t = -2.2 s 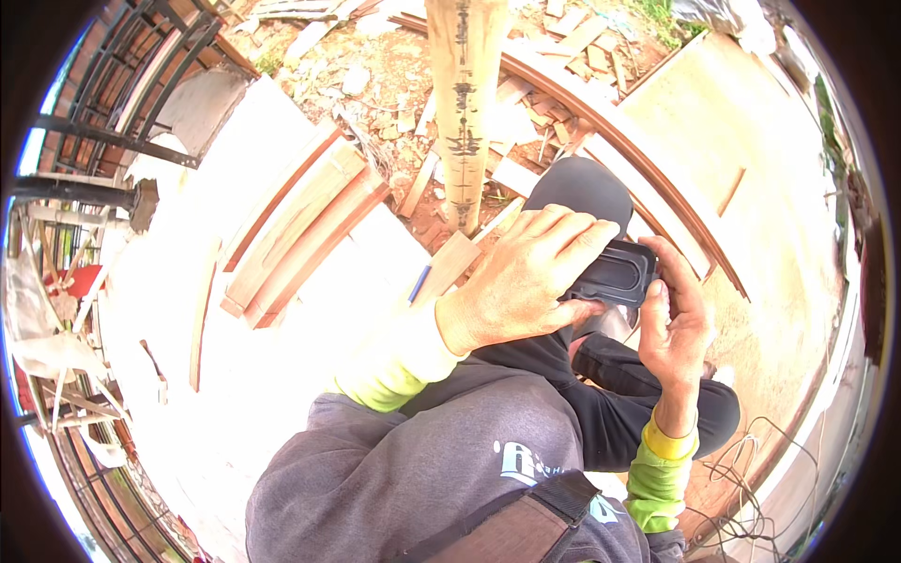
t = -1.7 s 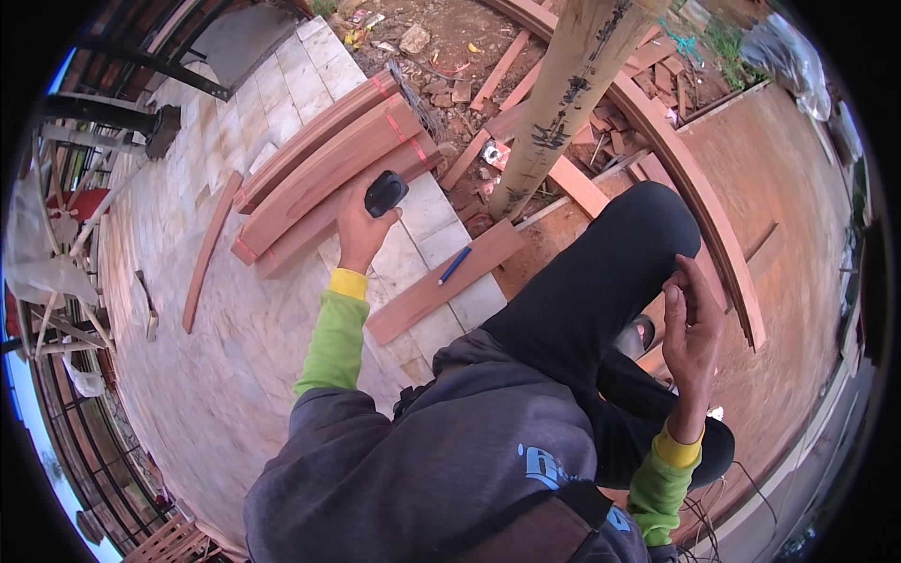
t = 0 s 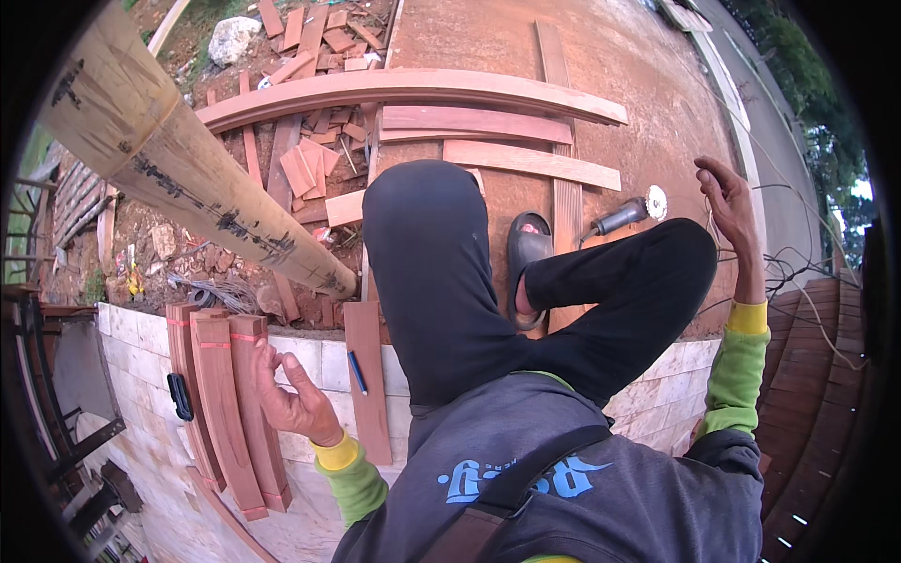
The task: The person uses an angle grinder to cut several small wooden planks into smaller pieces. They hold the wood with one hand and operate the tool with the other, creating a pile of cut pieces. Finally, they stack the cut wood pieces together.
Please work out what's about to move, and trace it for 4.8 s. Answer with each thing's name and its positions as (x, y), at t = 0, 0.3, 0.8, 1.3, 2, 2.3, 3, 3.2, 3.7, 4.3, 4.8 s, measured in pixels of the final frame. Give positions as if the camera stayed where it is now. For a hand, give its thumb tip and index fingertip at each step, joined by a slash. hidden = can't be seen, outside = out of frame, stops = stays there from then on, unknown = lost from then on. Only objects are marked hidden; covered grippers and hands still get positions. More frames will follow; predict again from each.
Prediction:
angle grinder: (625, 214) (625, 214) (625, 214) (629, 207) (652, 190) (641, 208) (637, 207) (634, 204) (613, 205) stops
left hand: (283, 359)/(262, 348) (331, 234)/(325, 206) (546, 178)/(542, 163) (609, 222)/(598, 209) (643, 231)/(631, 219) (622, 256)/(619, 239) (616, 262)/(601, 239) (548, 198)/(547, 166) (520, 184)/(528, 154) stops
right hand: (697, 173)/(693, 164) (695, 223)/(662, 218) (614, 232)/(612, 244) (606, 216)/(604, 226) (653, 221)/(630, 214) (652, 231)/(627, 221) (629, 215)/(623, 224) (618, 213)/(619, 220) (596, 219)/(607, 223) stops

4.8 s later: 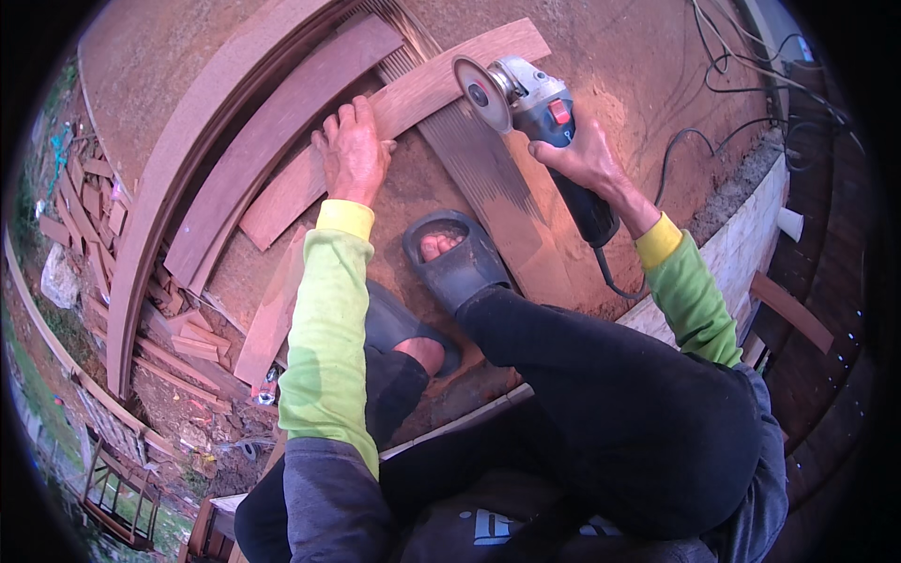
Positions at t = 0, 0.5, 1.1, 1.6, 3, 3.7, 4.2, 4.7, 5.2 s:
angle grinder: (552, 135) (552, 136) (549, 134) (549, 132) (543, 129) (544, 126) (542, 123) stops
right hand: (536, 145)/(557, 116) (536, 147)/(557, 118) (534, 146)/(555, 119) (534, 144)/(554, 118) (530, 140)/(544, 112) (530, 137)/(546, 115) (529, 133)/(544, 110) (527, 133)/(541, 108) (524, 128)/(541, 104)

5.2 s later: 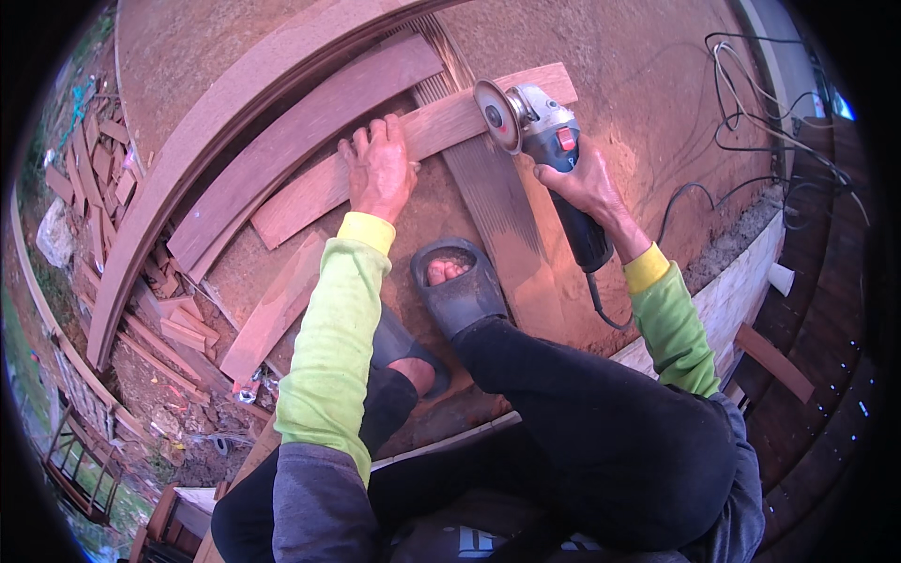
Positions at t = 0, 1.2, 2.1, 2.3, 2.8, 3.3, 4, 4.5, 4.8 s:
angle grinder: (556, 160) (554, 154) (551, 147) (548, 144) (590, 145) (620, 165) (621, 165) (635, 186) (646, 183)
light reddish wooden plank: (411, 137) (406, 140) (373, 162) (371, 162) (370, 159) (350, 149) hidden hidden hidden
left hand: (409, 163)/(390, 116) (409, 163)/(389, 115) (409, 162)/(391, 116) (409, 162)/(390, 115) (396, 172)/(384, 120) (362, 188)/(346, 124) (295, 317)/(260, 273) (534, 162)/(502, 109) (524, 159)/(502, 109)
right hand: (542, 168)/(560, 147) (539, 161)/(558, 139) (536, 155)/(557, 135) (534, 149)/(552, 130) (572, 139)/(584, 133) (614, 152)/(615, 152) (613, 146)/(613, 148) (641, 165)/(637, 169) (649, 165)/(639, 171)

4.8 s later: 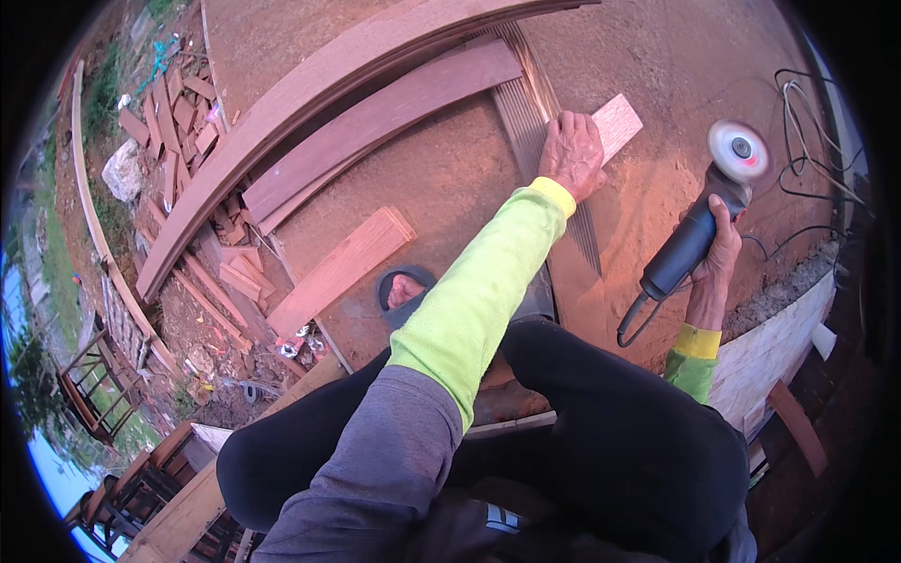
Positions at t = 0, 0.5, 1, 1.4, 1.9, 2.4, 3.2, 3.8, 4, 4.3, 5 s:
angle grinder: (708, 214) (693, 210) (700, 212) (689, 199) (681, 210) (680, 212) (676, 215) (698, 229) (689, 223) (674, 221) (656, 208)
short wooden offcut: (608, 129) (272, 224) (240, 293) hidden hidden hidden hidden hidden hidden hidden hidden
dark purplish wooden plank: (373, 118) (373, 118) (373, 118) (373, 118) (382, 114) (331, 159) (324, 103) (486, 137) (485, 136) (494, 142) (485, 144)
left hand: (598, 172)/(582, 120) (278, 274)/(240, 228) (269, 304)/(240, 312) (266, 259)/(227, 255) (360, 164)/(345, 107) (319, 172)/(338, 119) (341, 134)/(297, 101) (472, 171)/(480, 111) (485, 164)/(492, 109) (493, 168)/(501, 112) (498, 166)/(496, 114)
right hand: (713, 196)/(704, 201) (700, 187)/(692, 190) (707, 185)/(700, 188) (691, 174)/(687, 180) (684, 186)/(681, 194) (686, 190)/(683, 197) (680, 194)/(676, 202) (702, 213)/(696, 217) (688, 209)/(684, 211) (670, 206)/(671, 206) (640, 203)/(653, 194)

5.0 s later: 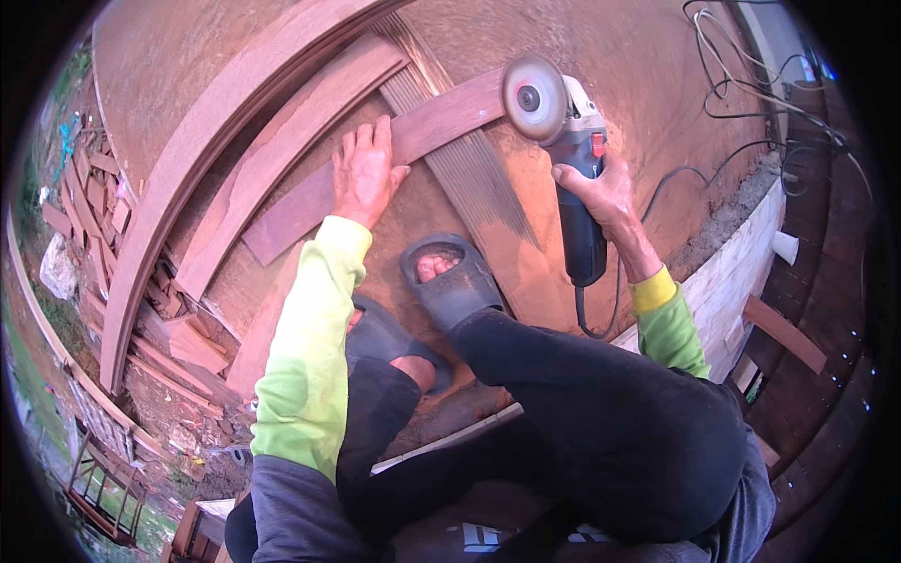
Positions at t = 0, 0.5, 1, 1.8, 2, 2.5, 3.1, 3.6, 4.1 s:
angle grinder: (576, 169) (572, 172) (561, 172) stops
right hand: (557, 168)/(570, 155) (552, 177)/(568, 150) (545, 180)/(565, 152) stops

